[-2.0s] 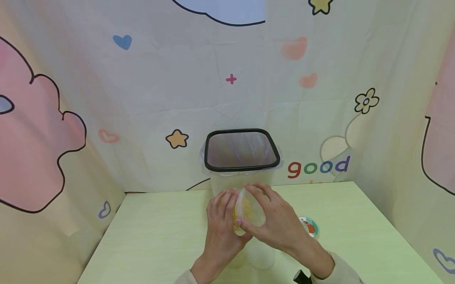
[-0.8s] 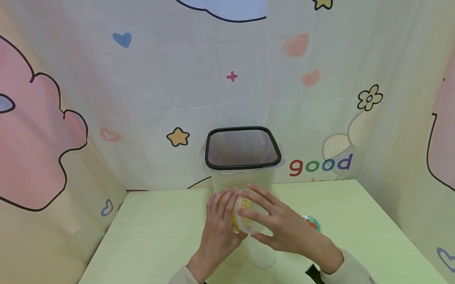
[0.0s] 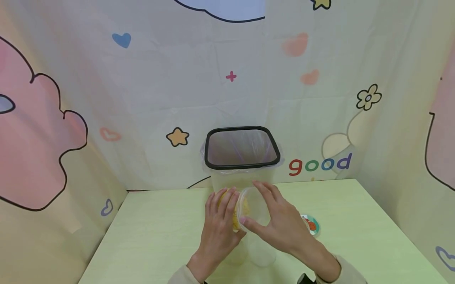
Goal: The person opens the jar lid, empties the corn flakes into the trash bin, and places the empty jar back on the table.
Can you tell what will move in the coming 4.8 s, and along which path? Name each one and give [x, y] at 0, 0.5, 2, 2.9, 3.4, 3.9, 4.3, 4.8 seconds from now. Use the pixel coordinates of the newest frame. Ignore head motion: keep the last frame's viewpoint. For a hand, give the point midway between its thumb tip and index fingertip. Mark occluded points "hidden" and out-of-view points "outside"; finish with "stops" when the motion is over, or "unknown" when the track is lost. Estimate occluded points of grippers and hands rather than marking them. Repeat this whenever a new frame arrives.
right hand: [247, 196] [242, 206] [244, 196] [242, 208] [243, 193] [238, 207] [242, 214] [240, 206]

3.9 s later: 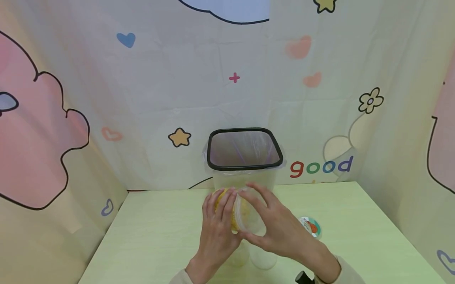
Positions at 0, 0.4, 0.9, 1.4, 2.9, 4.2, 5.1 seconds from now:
clear plastic jar of corn flakes: [232, 211] [232, 211] [231, 210] [232, 209] [232, 208] [199, 213] [173, 216]
large translucent round lid: [250, 211] [249, 211] [250, 210] [254, 207] [259, 212] [240, 240] [212, 262]
left hand: [242, 208] [243, 206] [242, 205] [245, 205] [234, 202] [203, 210] [177, 212]
right hand: [241, 209] [245, 215] [244, 208] [246, 195] [249, 213] [235, 237] [205, 257]

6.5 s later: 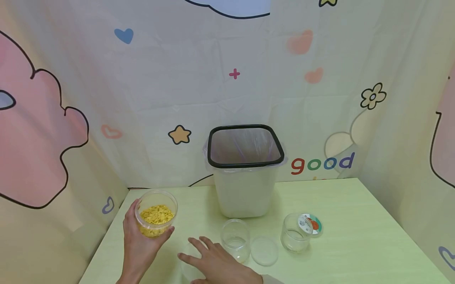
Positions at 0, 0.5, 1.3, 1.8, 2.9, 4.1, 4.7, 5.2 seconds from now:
clear plastic jar of corn flakes: [156, 214] [158, 214] [159, 213] [160, 213] [159, 212] [175, 200] [188, 189] [193, 179]
large translucent round lid: [195, 268] [197, 264] [206, 255] [209, 254] stops
small empty clear jar: [235, 241] [235, 241] [242, 234] stops
left hand: [161, 210] [163, 210] [164, 209] [165, 209] [164, 207] [180, 196] [191, 187] [197, 177]
right hand: [189, 262] [191, 262] [200, 254] [202, 255] [197, 252] [218, 231] [232, 217] [247, 195]

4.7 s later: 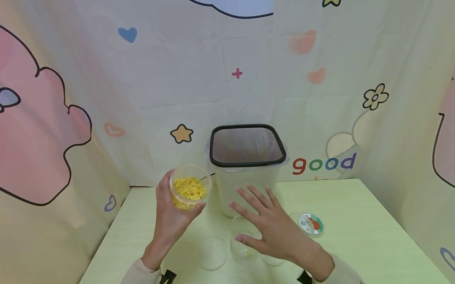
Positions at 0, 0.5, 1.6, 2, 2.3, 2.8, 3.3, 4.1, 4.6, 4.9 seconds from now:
clear plastic jar of corn flakes: [190, 188] [196, 178] [208, 155] [208, 148] [208, 142] [210, 137] [211, 134] [218, 124] [221, 121] [222, 122]
left hand: [193, 185] [199, 176] [210, 155] [209, 149] [209, 143] [211, 138] [212, 135] [219, 126] [222, 123] [223, 124]
right hand: [234, 215] [249, 194] [266, 150] [269, 143] [271, 141] [275, 140] stops

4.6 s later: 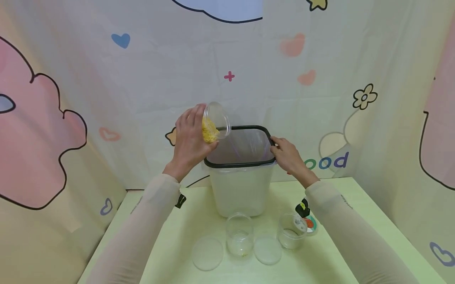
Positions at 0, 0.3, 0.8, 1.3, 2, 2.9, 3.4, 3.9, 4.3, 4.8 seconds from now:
left hand: [214, 125] [216, 125] [218, 126] [220, 127] [220, 129] [221, 131] stops

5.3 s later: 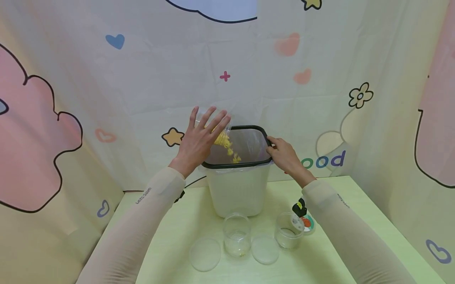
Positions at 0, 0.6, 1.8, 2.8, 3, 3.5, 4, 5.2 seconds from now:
clear plastic jar of corn flakes: [215, 129] [217, 129] [217, 129] [218, 130] [217, 130] [220, 130] [222, 131] [225, 134]

